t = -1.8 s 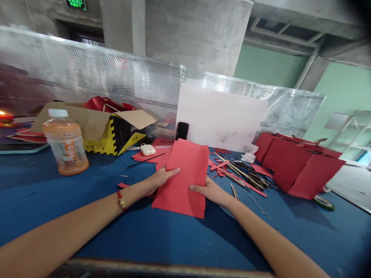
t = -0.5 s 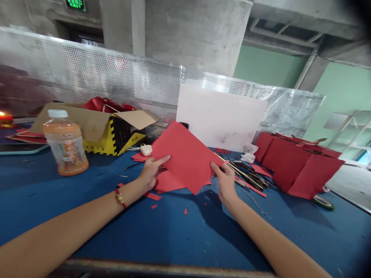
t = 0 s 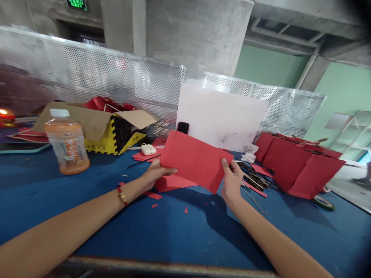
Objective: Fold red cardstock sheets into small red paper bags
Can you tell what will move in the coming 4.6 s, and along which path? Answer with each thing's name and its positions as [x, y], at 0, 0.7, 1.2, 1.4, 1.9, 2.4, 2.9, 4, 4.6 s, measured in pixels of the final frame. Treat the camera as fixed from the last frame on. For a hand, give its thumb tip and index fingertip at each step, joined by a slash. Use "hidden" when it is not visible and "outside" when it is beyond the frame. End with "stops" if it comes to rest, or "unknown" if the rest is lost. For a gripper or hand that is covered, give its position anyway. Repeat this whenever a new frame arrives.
stack of red cardstock sheets: [194, 161] [192, 166] [191, 165] [192, 163] [190, 165] [188, 166] [188, 165] [189, 168] [188, 178]
left hand: [179, 169]/[176, 162] [175, 173]/[175, 168] [172, 174]/[173, 167] [173, 171]/[172, 167] [171, 173]/[171, 166] [170, 174]/[169, 168] [170, 174]/[170, 168] [174, 164]/[172, 169] [170, 167]/[170, 172]
right hand: [223, 159]/[225, 168] [215, 161]/[214, 164] [204, 169]/[205, 163] [206, 168]/[207, 163] [203, 172]/[204, 166] [201, 172]/[202, 165] [201, 171]/[202, 164] [202, 165]/[204, 164] [205, 168]/[202, 174]

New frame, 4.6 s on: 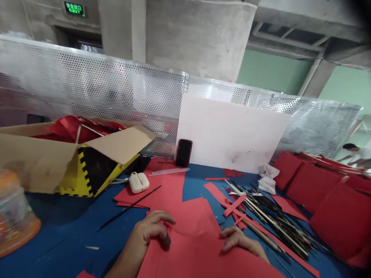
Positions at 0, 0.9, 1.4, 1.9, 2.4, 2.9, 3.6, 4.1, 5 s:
stack of red cardstock sheets: [197, 253] [182, 259] outside outside outside outside outside stops
left hand: [167, 238]/[167, 250] [168, 241]/[175, 216] [170, 235]/[173, 233] [170, 247]/[174, 243] [171, 251]/[174, 242] [171, 252]/[176, 245] [171, 253]/[175, 246] stops
right hand: [226, 245]/[220, 253] outside outside outside outside outside [268, 269]/[253, 252] [260, 275]/[245, 263] [241, 258]/[232, 248]

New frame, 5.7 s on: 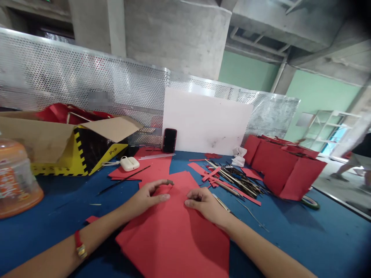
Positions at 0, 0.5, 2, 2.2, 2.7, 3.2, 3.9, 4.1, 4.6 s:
stack of red cardstock sheets: [175, 236] [177, 203] [180, 188] [179, 185] [180, 185] [171, 178] [167, 174] [168, 175] [170, 176]
left hand: [170, 195]/[173, 184] [173, 187]/[174, 187] [172, 191]/[174, 182] [168, 187]/[171, 181] [171, 189]/[174, 182] [165, 182]/[165, 177] [161, 179]/[160, 177] [161, 179]/[161, 177] [162, 180]/[163, 178]
right hand: [184, 203]/[188, 205] [198, 184]/[198, 179] [187, 192]/[186, 182] [189, 194]/[187, 184] [185, 195]/[188, 183] [183, 214]/[180, 198] [183, 212]/[175, 202] [182, 213]/[174, 194] unknown

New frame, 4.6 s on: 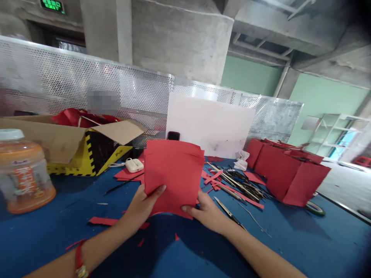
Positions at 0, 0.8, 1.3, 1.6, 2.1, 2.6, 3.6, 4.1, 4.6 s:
stack of red cardstock sheets: [173, 178] [184, 186] [184, 186] [184, 188] [185, 215] [181, 220] [180, 222] stops
left hand: [166, 182]/[167, 180] [176, 194]/[179, 185] [176, 195]/[180, 188] [177, 193]/[178, 189] [180, 212]/[184, 208] [178, 214]/[182, 209] [178, 215]/[184, 204] [178, 215]/[181, 211] [178, 217]/[181, 212]

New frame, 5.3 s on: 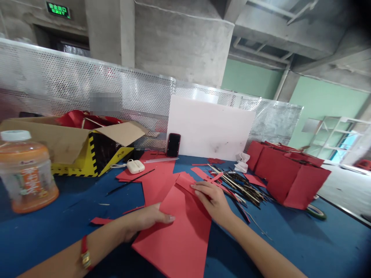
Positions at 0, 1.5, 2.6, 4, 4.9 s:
stack of red cardstock sheets: [179, 227] [178, 219] [177, 246] [182, 240] [179, 237]
left hand: [179, 219]/[183, 214] [176, 207]/[178, 205] [170, 249]/[175, 234] [180, 222]/[177, 220] [180, 217]/[176, 217]
right hand: [197, 191]/[190, 188] [206, 181]/[207, 190] [196, 189]/[202, 200] [194, 196]/[196, 185] [196, 204]/[196, 203]

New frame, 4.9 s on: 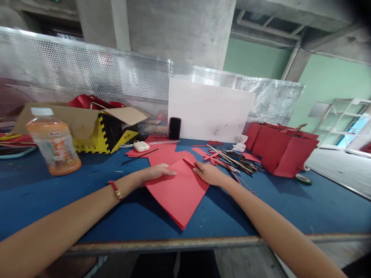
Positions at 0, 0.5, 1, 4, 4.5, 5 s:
stack of red cardstock sheets: [180, 191] [179, 192] [180, 193] [182, 183] [174, 185] [174, 185]
single red cardstock sheet: hidden hidden hidden [223, 142] [191, 171] [184, 185]
right hand: [194, 169]/[194, 169] [198, 169]/[193, 167] [200, 169]/[193, 167] [230, 147]/[224, 144] [196, 158]/[193, 158] [190, 170]/[182, 171]

